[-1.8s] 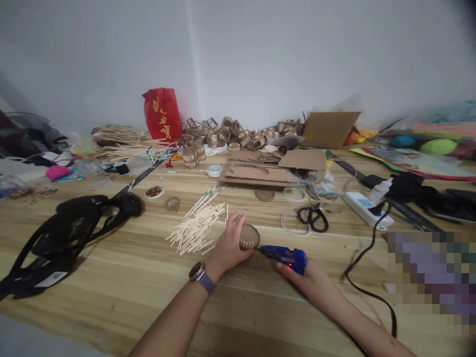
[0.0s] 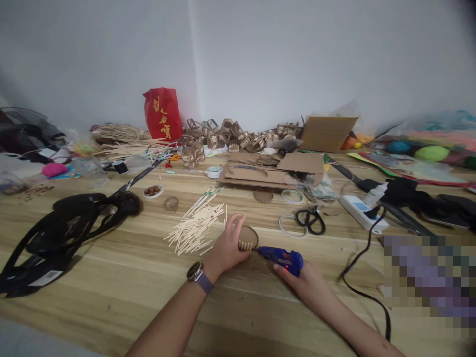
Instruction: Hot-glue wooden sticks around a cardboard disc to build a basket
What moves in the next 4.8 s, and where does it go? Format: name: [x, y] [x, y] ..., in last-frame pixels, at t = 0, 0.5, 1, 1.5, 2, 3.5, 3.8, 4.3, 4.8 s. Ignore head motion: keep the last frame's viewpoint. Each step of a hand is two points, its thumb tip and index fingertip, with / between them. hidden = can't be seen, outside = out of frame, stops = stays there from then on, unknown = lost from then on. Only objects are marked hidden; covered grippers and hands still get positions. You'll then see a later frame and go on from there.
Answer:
blue hot glue gun: [284, 259] [306, 240] stops
left hand: [247, 252]/[245, 216] [249, 254]/[245, 216] [204, 224]/[205, 226] [204, 220]/[206, 221] [251, 242]/[257, 232] [249, 255]/[244, 215] stops
right hand: [274, 263]/[268, 257] [296, 241]/[298, 254] [307, 243]/[302, 247] unknown

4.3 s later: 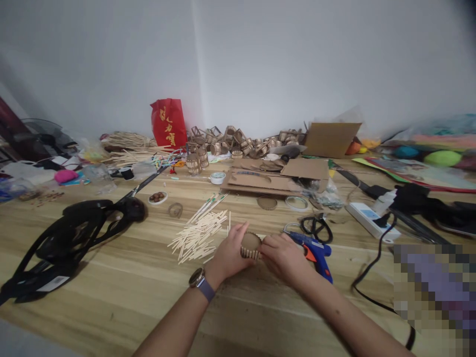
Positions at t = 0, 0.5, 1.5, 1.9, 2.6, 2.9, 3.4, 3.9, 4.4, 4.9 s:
blue hot glue gun: [313, 246] [313, 246] [313, 246] [313, 246] [317, 243] [298, 260] [294, 264] [292, 265] stops
right hand: [263, 251]/[262, 257] [262, 251]/[261, 256] [265, 251]/[259, 250] [311, 251]/[329, 271] [311, 261]/[308, 262] [289, 266]/[287, 271] [284, 272]/[280, 271] [283, 271]/[277, 270] stops

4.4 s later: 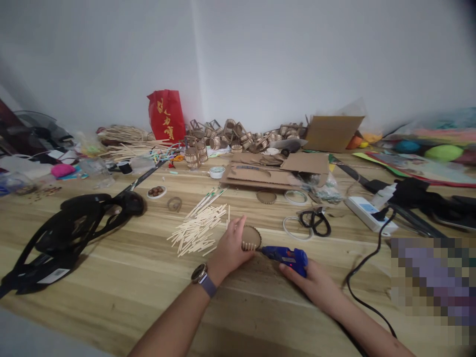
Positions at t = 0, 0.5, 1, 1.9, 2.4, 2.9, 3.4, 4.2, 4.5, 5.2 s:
blue hot glue gun: [289, 257] [288, 257] [290, 257] [307, 237] stops
short wooden stick: hidden hidden hidden hidden hidden hidden [251, 229] [261, 248] stops
left hand: [252, 252]/[247, 216] [251, 251]/[246, 216] [251, 252]/[246, 215] [218, 221]/[219, 222] [211, 228]/[214, 233] [216, 231]/[216, 232] [246, 234]/[248, 237] [253, 258]/[245, 214] stops
right hand: [280, 263]/[275, 261] [279, 263]/[274, 261] [280, 262]/[274, 258] [305, 251]/[308, 248] [312, 248]/[321, 262] [307, 237]/[309, 244] [252, 231]/[251, 230] [266, 246]/[258, 252] stops

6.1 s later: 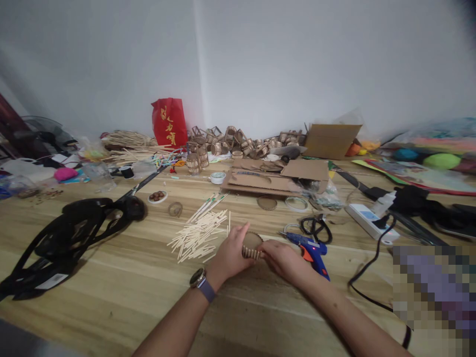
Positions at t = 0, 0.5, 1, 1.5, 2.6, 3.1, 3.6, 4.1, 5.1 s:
blue hot glue gun: [310, 246] [310, 246] [310, 246] [310, 246] [299, 260] [292, 268] stops

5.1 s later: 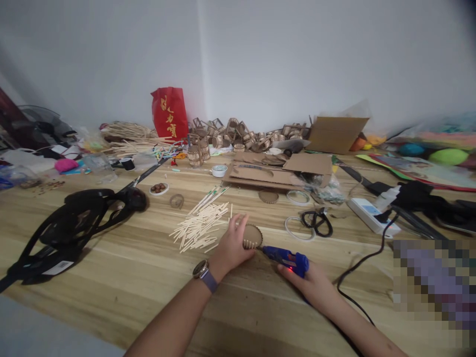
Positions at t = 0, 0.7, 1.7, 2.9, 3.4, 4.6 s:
blue hot glue gun: [290, 260] [291, 259] [310, 234] stops
short wooden stick: hidden hidden hidden [266, 238] [263, 245] [261, 246]
left hand: [252, 251]/[249, 214] [252, 251]/[249, 215] [214, 223]/[215, 226] [264, 240]/[272, 240] [256, 254]/[248, 214] [255, 255]/[252, 214]

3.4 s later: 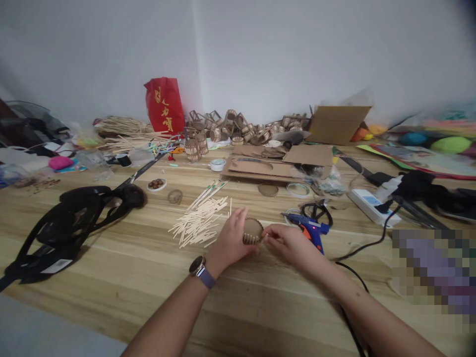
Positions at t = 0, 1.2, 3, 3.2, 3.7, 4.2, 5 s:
blue hot glue gun: [311, 227] [311, 227] [321, 216] [345, 221] [306, 239] [325, 240] [296, 250]
right hand: [267, 237]/[263, 243] [263, 239]/[260, 245] [313, 229]/[322, 240] [324, 234]/[327, 233] [291, 249]/[294, 255] [311, 248]/[316, 257] [282, 257]/[277, 252]

